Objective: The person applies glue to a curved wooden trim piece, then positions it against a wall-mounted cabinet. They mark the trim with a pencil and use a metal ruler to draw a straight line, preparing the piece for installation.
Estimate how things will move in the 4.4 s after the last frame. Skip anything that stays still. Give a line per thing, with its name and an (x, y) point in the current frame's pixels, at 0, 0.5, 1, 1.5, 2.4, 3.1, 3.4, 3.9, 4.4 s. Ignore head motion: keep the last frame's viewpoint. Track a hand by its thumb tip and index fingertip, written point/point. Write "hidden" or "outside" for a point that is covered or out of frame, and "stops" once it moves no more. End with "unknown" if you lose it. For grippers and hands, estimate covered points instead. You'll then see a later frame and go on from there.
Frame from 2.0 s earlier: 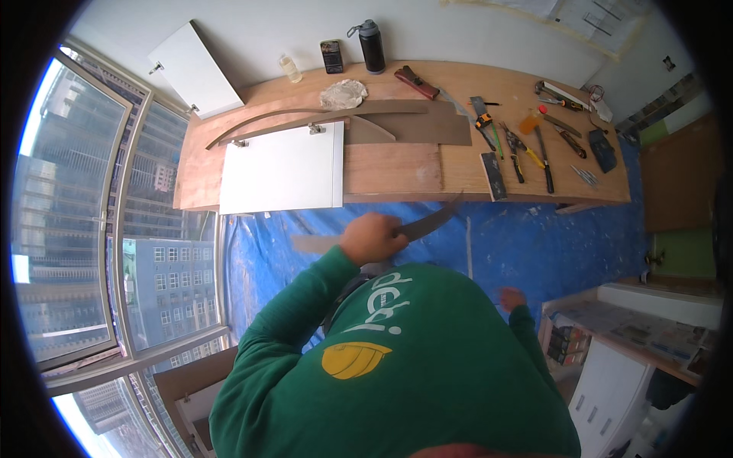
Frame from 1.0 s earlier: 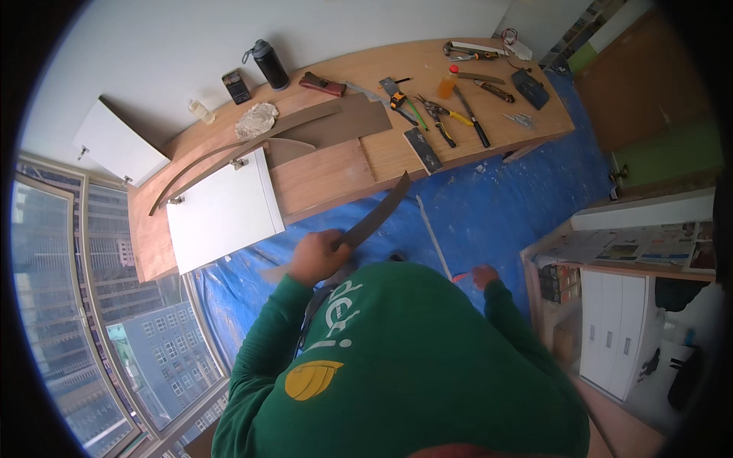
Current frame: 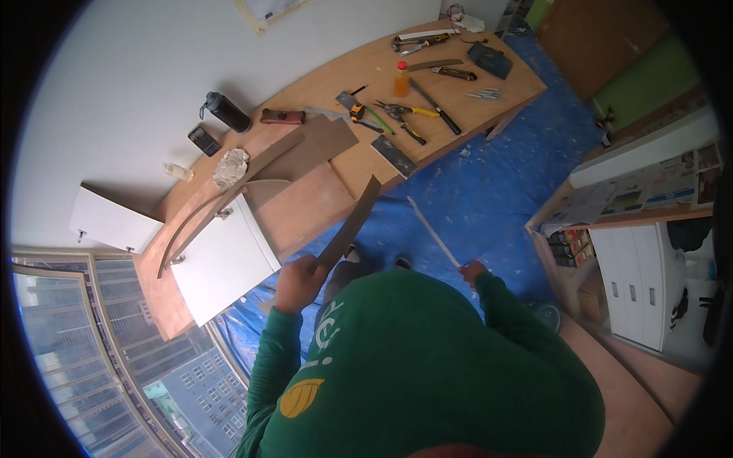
brown laminate trim strip: (329, 258) (305, 220) (314, 214) (336, 220) (353, 223) (355, 221) (357, 225) (357, 234) (367, 238)
black sanding block: (393, 156) (393, 156) (388, 148) (429, 111) (434, 85) (440, 91) (440, 91) (440, 91) (433, 87)
yellow-handled tin snips: (407, 117) (407, 117) (407, 117) (407, 117) (407, 117) (417, 113) (446, 87) (411, 69) (407, 62)
left hand: (323, 267)/(317, 271) (296, 231)/(293, 237) (305, 242)/(308, 249) (336, 243)/(340, 251) (353, 244)/(355, 253) (356, 242)/(357, 253) (357, 247)/(358, 256) (357, 258)/(359, 267) (371, 260)/(372, 269)
right hand: (456, 270)/(463, 275) (427, 217)/(435, 210) (391, 180)/(391, 154) (431, 138)/(436, 110) (433, 102)/(434, 86) (434, 129)/(430, 121) (464, 98)/(462, 91) (422, 73)/(419, 69) (430, 99)/(439, 100)

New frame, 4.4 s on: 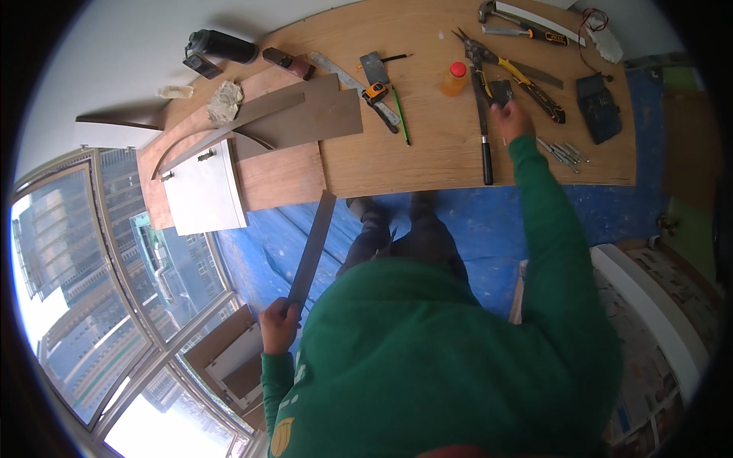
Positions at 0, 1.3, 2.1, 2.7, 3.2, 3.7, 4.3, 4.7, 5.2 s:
brown laminate trim strip: (305, 273) (359, 234) (369, 217) (427, 183) (430, 173) stops
left hand: (293, 303)/(294, 307) (345, 247)/(338, 246) (368, 229)/(363, 224) (385, 199)/(387, 182) (389, 184)/(392, 171) (389, 187)/(392, 174) unknown
right hand: (491, 109)/(503, 114) (375, 229)/(366, 209) (378, 227)/(385, 217) (459, 181)/(466, 177) (461, 173)/(467, 166) (461, 178)/(467, 174) (459, 174)/(464, 165) stops

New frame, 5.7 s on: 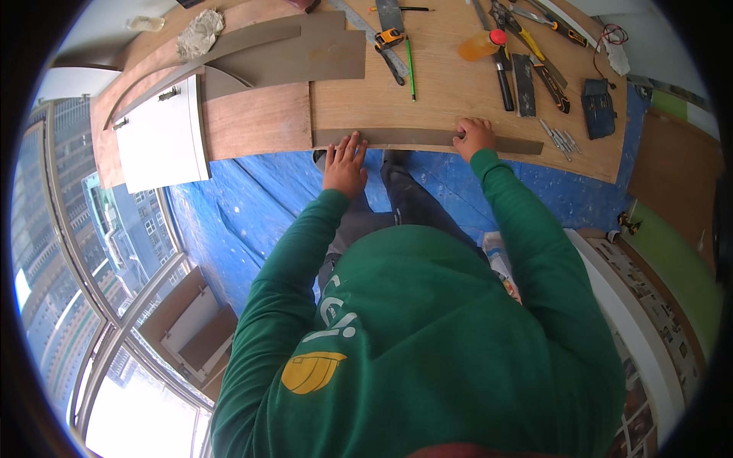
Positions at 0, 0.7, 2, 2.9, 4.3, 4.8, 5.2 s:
brown laminate trim strip: (427, 136) (427, 138) (438, 140) (442, 140) (436, 140) (442, 137) (449, 137)
green pencil: (411, 68) (411, 68) (411, 68) (411, 68) (523, 169) (519, 208) (506, 159)
right hand: (457, 139)/(461, 131) (458, 139)/(465, 132) (453, 142)/(459, 146) (454, 139)/(459, 142) (520, 164)/(518, 162) (514, 196)/(514, 191) (482, 145)/(477, 139)

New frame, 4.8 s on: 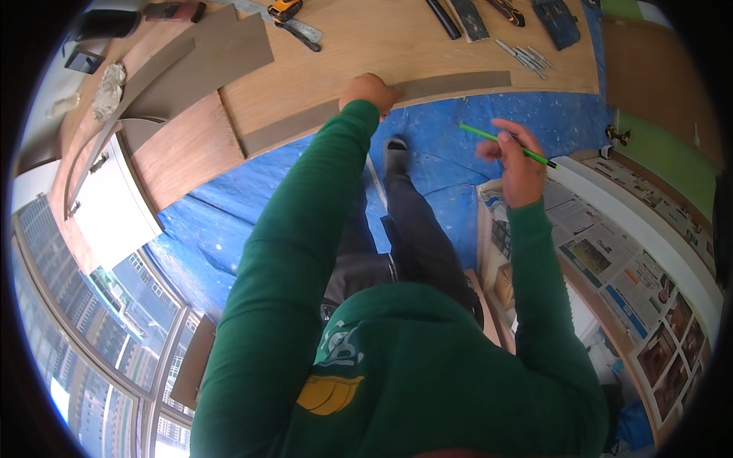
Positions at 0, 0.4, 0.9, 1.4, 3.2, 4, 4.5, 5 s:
green pencil: (508, 144) (469, 92) (445, 92) (443, 94) (452, 95) (451, 90) stops
left hand: (399, 93)/(385, 109) (392, 94)/(380, 107) (392, 95)/(378, 109) (391, 94)/(378, 109) (321, 73)/(312, 66) stops
right hand: (497, 133)/(494, 127) (437, 86)/(430, 81) (408, 93)/(409, 90) (405, 95)/(408, 91) (412, 95)/(414, 93) (411, 90)/(412, 88) stops

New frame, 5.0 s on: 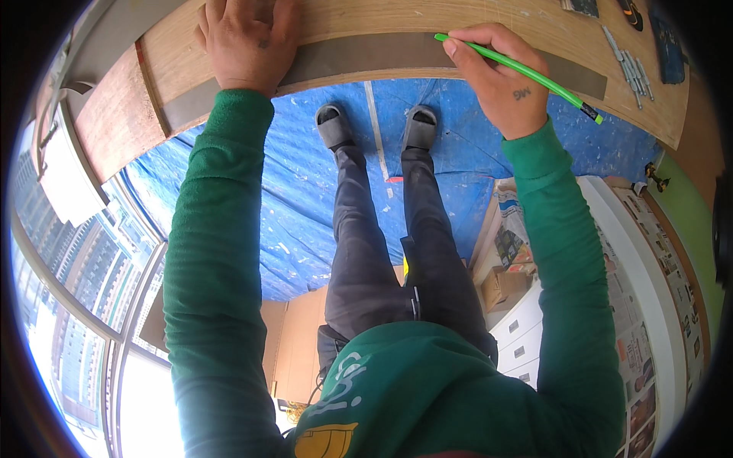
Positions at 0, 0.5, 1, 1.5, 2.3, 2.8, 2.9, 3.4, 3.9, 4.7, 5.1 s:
right hand: (448, 44)/(452, 38) (450, 47)/(451, 38) (452, 49)/(452, 40) (452, 53)/(452, 44) (451, 58)/(452, 50) (452, 61)/(458, 61) (451, 59)/(458, 59) (451, 63)/(452, 59) stops

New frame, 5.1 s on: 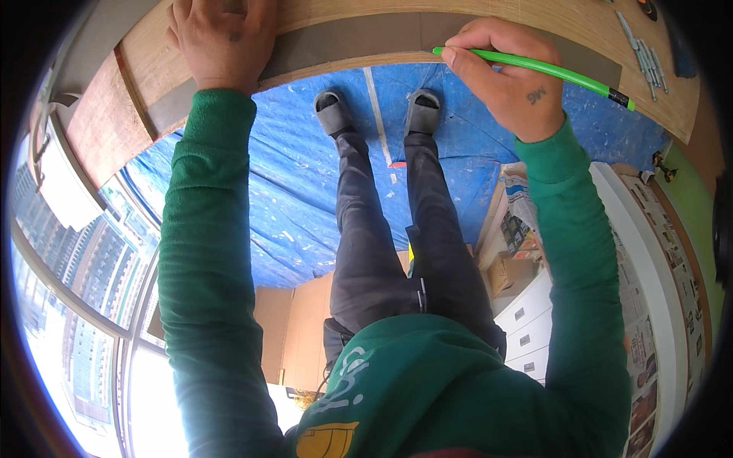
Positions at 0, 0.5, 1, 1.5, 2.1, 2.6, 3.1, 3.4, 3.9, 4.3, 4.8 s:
brown laminate trim strip: (385, 33) (386, 34) (385, 33) (369, 39) (333, 43) (355, 40) (362, 84) (317, 269) (58, 293) (83, 197) (102, 152)
green pencil: (538, 66) (534, 60) (547, 54) outside outside stops
left hand: outside outside outside outside outside outside (263, 215)/(258, 210) (282, 301)/(287, 285) (122, 325)/(104, 300) (113, 230)/(112, 215) (129, 206)/(133, 192)
right hand: (449, 47)/(452, 42) (448, 33)/(453, 29) (469, 39)/(467, 32) outside outside (493, 63)/(483, 18) (537, 161)/(530, 93) (474, 337)/(479, 305) (141, 335)/(68, 313) (279, 193)/(295, 111) (415, 197)/(449, 163)

